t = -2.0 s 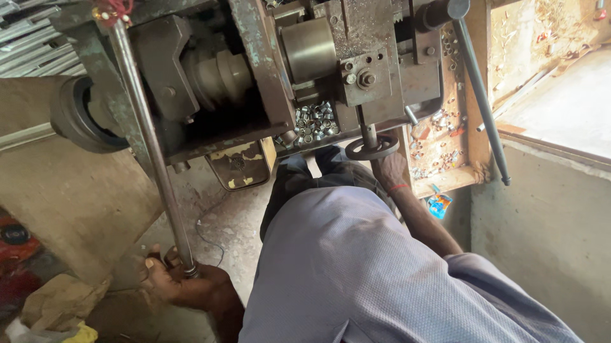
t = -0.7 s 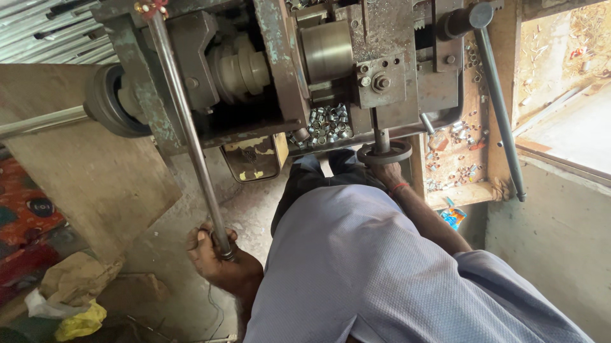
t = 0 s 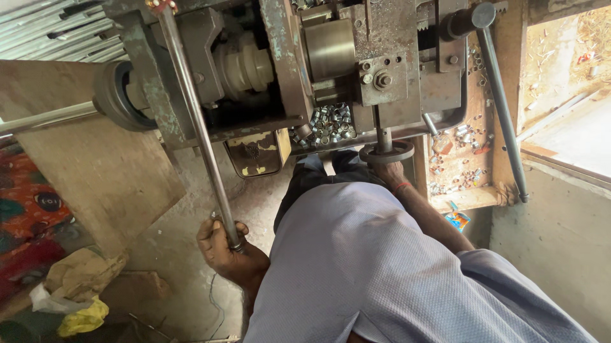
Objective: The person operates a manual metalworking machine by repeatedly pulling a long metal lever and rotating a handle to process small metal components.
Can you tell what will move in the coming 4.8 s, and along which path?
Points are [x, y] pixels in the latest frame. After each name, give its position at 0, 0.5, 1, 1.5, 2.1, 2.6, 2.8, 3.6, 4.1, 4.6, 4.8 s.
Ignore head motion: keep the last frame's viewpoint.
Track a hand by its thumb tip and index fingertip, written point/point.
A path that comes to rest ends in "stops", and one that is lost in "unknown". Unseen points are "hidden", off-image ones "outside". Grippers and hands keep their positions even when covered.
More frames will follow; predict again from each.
long steel lever with red thread: [200, 129] [200, 128] [201, 128] [201, 129] [180, 129] [180, 129] [185, 123] [190, 126] [175, 130] [193, 122] [198, 117]
left hand: [227, 226]/[226, 217] [227, 227]/[228, 218] [228, 225]/[231, 217] [225, 226]/[228, 217] [168, 238]/[158, 230] [162, 236]/[154, 229] [165, 235]/[159, 229] [160, 235]/[152, 232] [161, 241]/[146, 233] [168, 233]/[162, 229] [172, 229]/[163, 226]

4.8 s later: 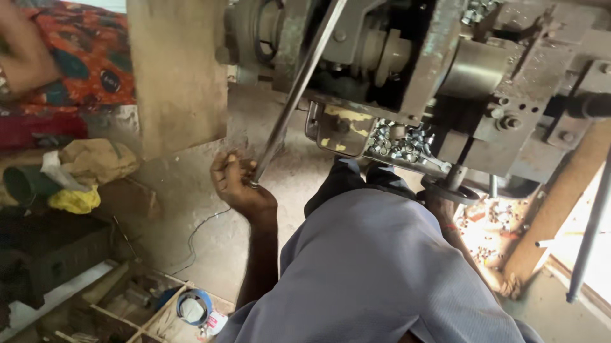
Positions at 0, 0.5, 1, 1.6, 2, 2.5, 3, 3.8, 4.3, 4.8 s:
long steel lever with red thread: [306, 74] [312, 68] [312, 68] [310, 72] [309, 74] [305, 80] [293, 81] [305, 86] [264, 69] [249, 64]
round metal handwheel: [450, 191] [452, 187] [452, 186] [451, 188] [450, 188] [448, 190] [441, 193] stops
left hand: [231, 162]/[225, 154] [236, 155]/[233, 147] [238, 156]/[237, 146] [238, 157]/[237, 149] [238, 158]/[236, 151] [237, 163]/[232, 153] [257, 177]/[243, 164] [276, 185]/[274, 178] [183, 164]/[203, 152] [169, 165]/[164, 146]
right hand: [413, 192]/[415, 188] [413, 188]/[417, 176] [414, 186]/[417, 169] [418, 180]/[416, 173] [416, 186]/[416, 173] [417, 181]/[413, 186] [415, 181]/[417, 188] [414, 182]/[418, 188] [414, 183]/[418, 188] [414, 175]/[411, 183]

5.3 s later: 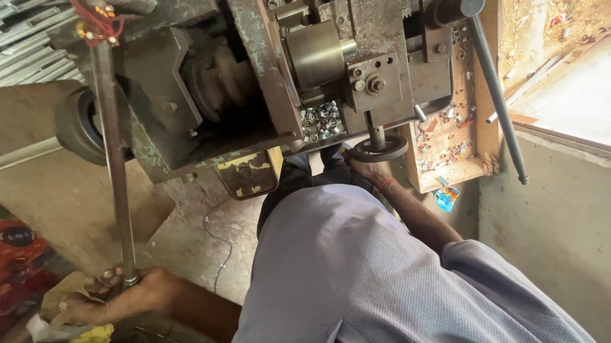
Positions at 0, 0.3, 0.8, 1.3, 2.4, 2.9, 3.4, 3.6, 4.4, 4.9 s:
left hand: [95, 295]/[74, 293] [80, 306]/[74, 287] [101, 282]/[66, 300] [110, 279]/[76, 296] [113, 277]/[77, 296] [111, 271]/[74, 297] [81, 307]/[78, 290] [96, 294]/[78, 290] [70, 301]/[91, 288] [70, 302]/[94, 290]
right hand: [340, 151]/[351, 162] [348, 162]/[349, 168] [367, 162]/[369, 158] [372, 154]/[366, 151] [421, 146]/[392, 155] [404, 162]/[396, 154] [362, 164]/[355, 159] [369, 167]/[360, 169] [423, 145]/[393, 156] [430, 141]/[405, 166]

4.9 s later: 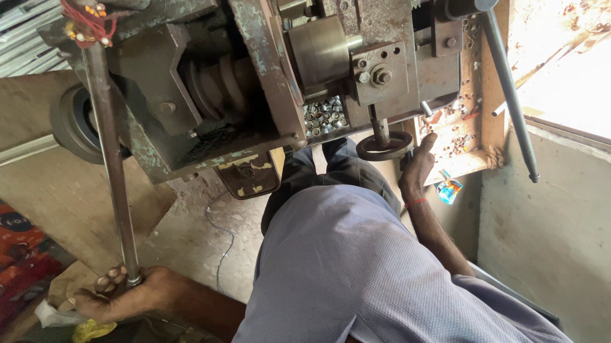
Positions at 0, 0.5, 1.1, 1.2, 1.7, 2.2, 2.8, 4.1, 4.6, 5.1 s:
long steel lever with red thread: [114, 164] [114, 164] [114, 162] [115, 163] [135, 164] [126, 163] [116, 164] [115, 164] [115, 163] [128, 163]
left hand: [74, 302]/[98, 290] [85, 308]/[85, 285] [78, 307]/[79, 284] [83, 305]/[78, 288] [148, 268]/[117, 291] [105, 288]/[89, 290] [71, 302]/[87, 288] [74, 302]/[84, 287] [71, 305]/[75, 288] [103, 313]/[93, 293]
right hand: [437, 137]/[411, 162] [436, 134]/[411, 160] [383, 146]/[381, 146] [398, 155]/[392, 155] [399, 151]/[402, 144] [363, 151]/[365, 150] [363, 162]/[362, 161] [433, 133]/[409, 158] [382, 146]/[380, 144] [388, 150]/[384, 141]

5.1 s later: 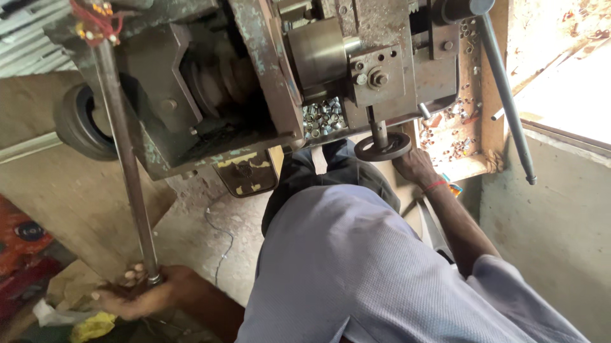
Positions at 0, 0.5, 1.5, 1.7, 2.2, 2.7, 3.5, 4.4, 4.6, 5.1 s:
long steel lever with red thread: [128, 160] [116, 159] stops
left hand: [101, 307]/[91, 288] [82, 299]/[65, 289] [74, 298]/[77, 278] [76, 299]/[74, 279] [72, 297]/[75, 281] [105, 289]/[71, 296] [77, 302]/[71, 283] [77, 298]/[75, 279] [77, 301]/[74, 279] [73, 299]/[75, 283]
right hand: [386, 151]/[383, 143] [393, 156]/[391, 152] [429, 136]/[408, 161] [430, 136]/[409, 160] [360, 158]/[364, 163] [364, 164]/[366, 161] [366, 156]/[367, 156] [428, 133]/[408, 160] [403, 145]/[389, 164] [391, 167]/[383, 166]

